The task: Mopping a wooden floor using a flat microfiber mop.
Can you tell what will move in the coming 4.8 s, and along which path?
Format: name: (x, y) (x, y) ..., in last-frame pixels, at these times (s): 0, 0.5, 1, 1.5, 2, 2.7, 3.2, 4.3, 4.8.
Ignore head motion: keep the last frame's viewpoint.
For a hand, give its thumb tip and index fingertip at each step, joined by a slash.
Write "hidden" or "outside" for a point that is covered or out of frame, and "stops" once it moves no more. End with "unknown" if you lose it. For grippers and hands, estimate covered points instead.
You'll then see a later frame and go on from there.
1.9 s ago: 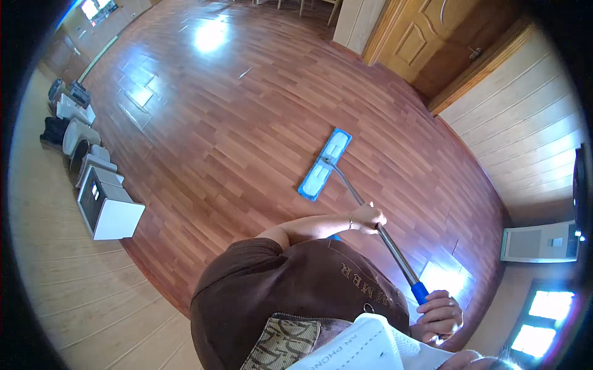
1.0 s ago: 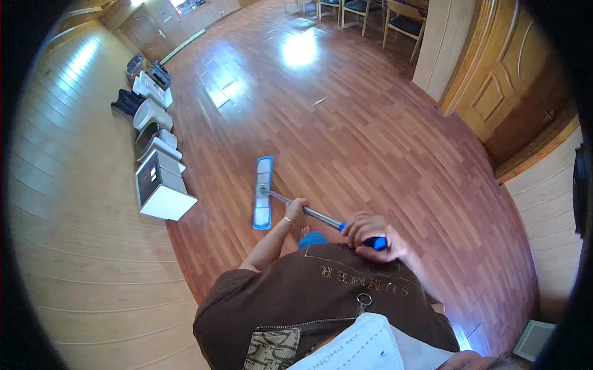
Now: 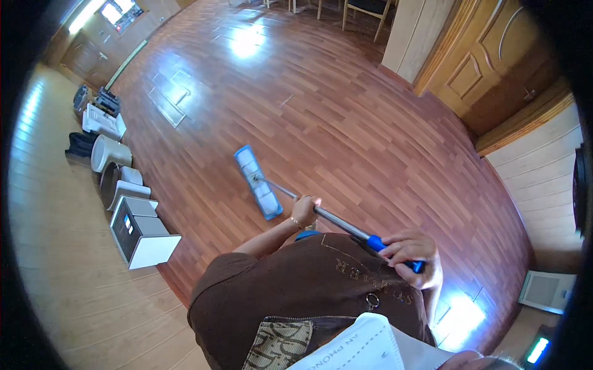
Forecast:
blue flat mop with metal handle: (258, 179) (328, 148) (307, 125) (227, 140) (194, 211) (264, 167) (344, 162) (415, 196) (453, 269)
left hand: (317, 210)/(315, 209) (377, 226)/(374, 223) (359, 193)/(356, 190) (284, 169)/(281, 170) (253, 199)/(251, 202) (318, 176)/(313, 177) (339, 186)/(339, 184) (270, 155)/(273, 140) (413, 234)/(417, 222)
right hand: (396, 267)/(394, 263) (403, 337)/(413, 321) (389, 291)/(395, 273) (314, 209)/(312, 202) (295, 209)/(289, 206) (358, 249)/(359, 232) (321, 231)/(319, 215) (345, 181)/(346, 180) (404, 233)/(407, 232)

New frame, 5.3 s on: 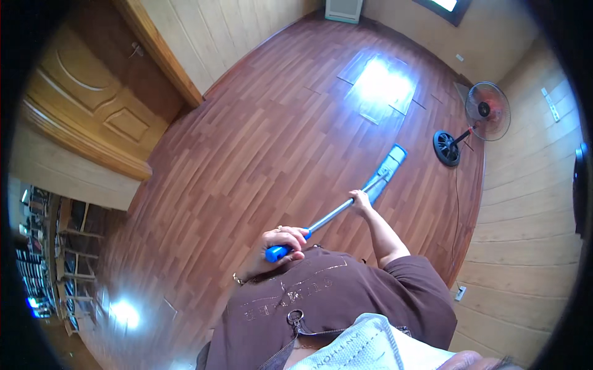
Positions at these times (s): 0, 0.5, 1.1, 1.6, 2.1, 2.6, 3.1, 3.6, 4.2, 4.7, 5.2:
blue flat mop with metal handle: (385, 174) (393, 227) (367, 173) (305, 111) (232, 164) (209, 254) (197, 192) (263, 104) (251, 96) (180, 152) (196, 267)
left hand: (305, 259)/(300, 251) (294, 225)/(298, 218) (258, 200)/(253, 191) (286, 191)/(277, 184) (303, 288)/(263, 281) (302, 362)/(298, 362) (261, 328)/(246, 329) (245, 170)/(238, 163) (230, 156)/(223, 157) (223, 208)/(216, 210) (286, 238)/(282, 231)
right hand: (347, 203)/(347, 199) (356, 221)/(360, 223) (323, 194)/(329, 194) (301, 160)/(298, 158) (261, 231)/(252, 229) (258, 302)/(254, 300) (232, 241)/(232, 240) (272, 142)/(271, 138) (260, 137)/(257, 136) (215, 201)/(214, 195) (262, 273)/(259, 275)

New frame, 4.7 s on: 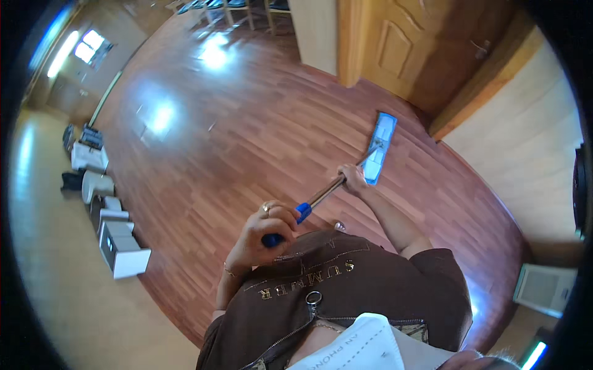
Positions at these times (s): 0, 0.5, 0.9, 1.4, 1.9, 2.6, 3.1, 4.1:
blue flat mop with metal handle: (379, 146) (248, 186) (217, 221) (246, 161) (328, 159) (279, 87) (220, 84) (207, 114)
left hand: (295, 241)/(291, 238) (250, 322)/(253, 323) (244, 350)/(238, 344) (223, 283)/(218, 275) (225, 229)/(221, 223) (210, 142)/(204, 138) (259, 114)/(254, 110) (284, 137)/(278, 136)
right hand: (334, 177)/(341, 174) (258, 230)/(256, 226) (249, 254)/(246, 253) (256, 198)/(260, 193) (309, 187)/(320, 189) (274, 132)/(280, 130) (252, 111)/(245, 99) (232, 136)/(232, 107)

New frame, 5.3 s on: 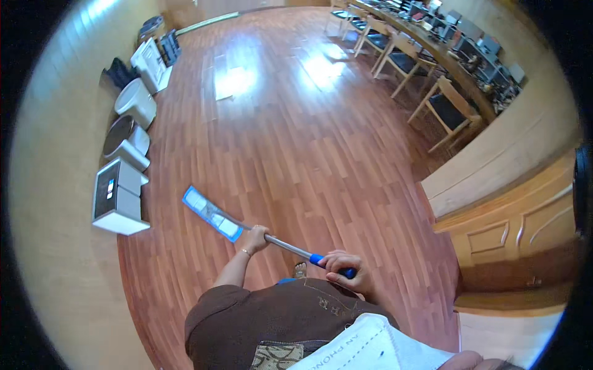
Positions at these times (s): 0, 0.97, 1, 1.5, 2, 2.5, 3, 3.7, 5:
blue flat mop with metal handle: (211, 213) (349, 280) (347, 290) (297, 299) (213, 250) (160, 241) (153, 286) (233, 326) (122, 313)
left hand: (274, 238)/(266, 237) (348, 330)/(347, 323) (346, 337)/(346, 330) (318, 366)/(319, 359) (278, 303)/(277, 299) (223, 266)/(221, 265) (220, 300)/(214, 300) (279, 356)/(275, 352) (190, 329)/(188, 326)
right hand: (328, 278)/(333, 276) outside outside unknown

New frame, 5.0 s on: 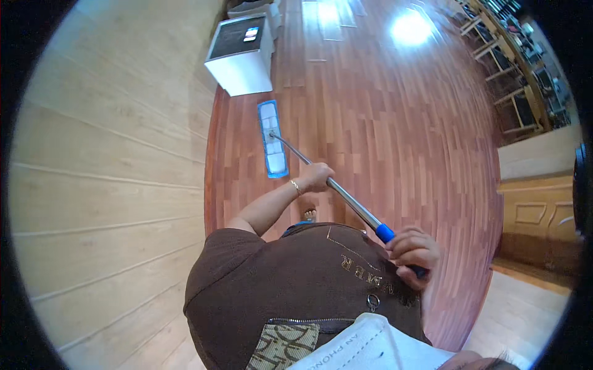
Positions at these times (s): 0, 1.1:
blue flat mop with metal handle: (272, 136) (256, 308)
left hand: (329, 185)/(327, 183) (302, 259)/(299, 266)
right hand: (396, 275)/(399, 264) (384, 268)/(378, 263)

